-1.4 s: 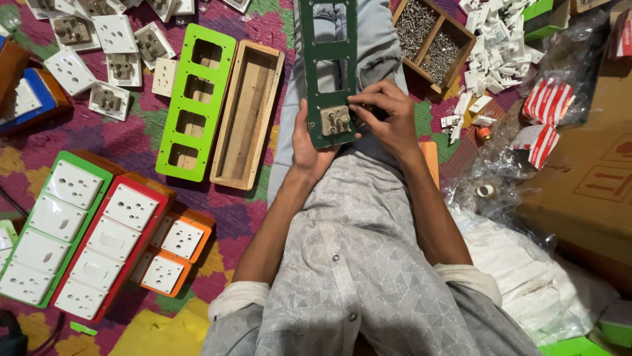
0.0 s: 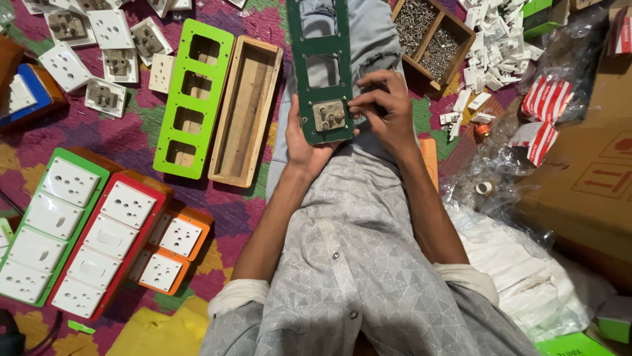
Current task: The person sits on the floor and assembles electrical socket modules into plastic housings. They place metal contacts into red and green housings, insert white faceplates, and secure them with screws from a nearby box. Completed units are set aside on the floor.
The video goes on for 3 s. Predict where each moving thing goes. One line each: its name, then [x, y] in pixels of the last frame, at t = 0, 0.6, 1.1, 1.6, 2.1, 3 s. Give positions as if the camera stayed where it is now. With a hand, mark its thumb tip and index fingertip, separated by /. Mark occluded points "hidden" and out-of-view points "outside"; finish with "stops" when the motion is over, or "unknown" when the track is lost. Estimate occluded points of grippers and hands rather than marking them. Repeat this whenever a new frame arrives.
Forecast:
dark green faceplate with white socket: [320, 57] [320, 56] [308, 94] [277, 104] stops
left hand: [290, 97]/[335, 90] [291, 97]/[335, 91] [337, 125]/[317, 92] [334, 119]/[331, 100] [340, 127]/[339, 110] [339, 126]/[337, 104]
right hand: [355, 106]/[352, 99] [350, 110]/[348, 96] [355, 135]/[354, 116] [386, 95]/[375, 91] [405, 36]/[408, 29] [401, 27]/[404, 21]

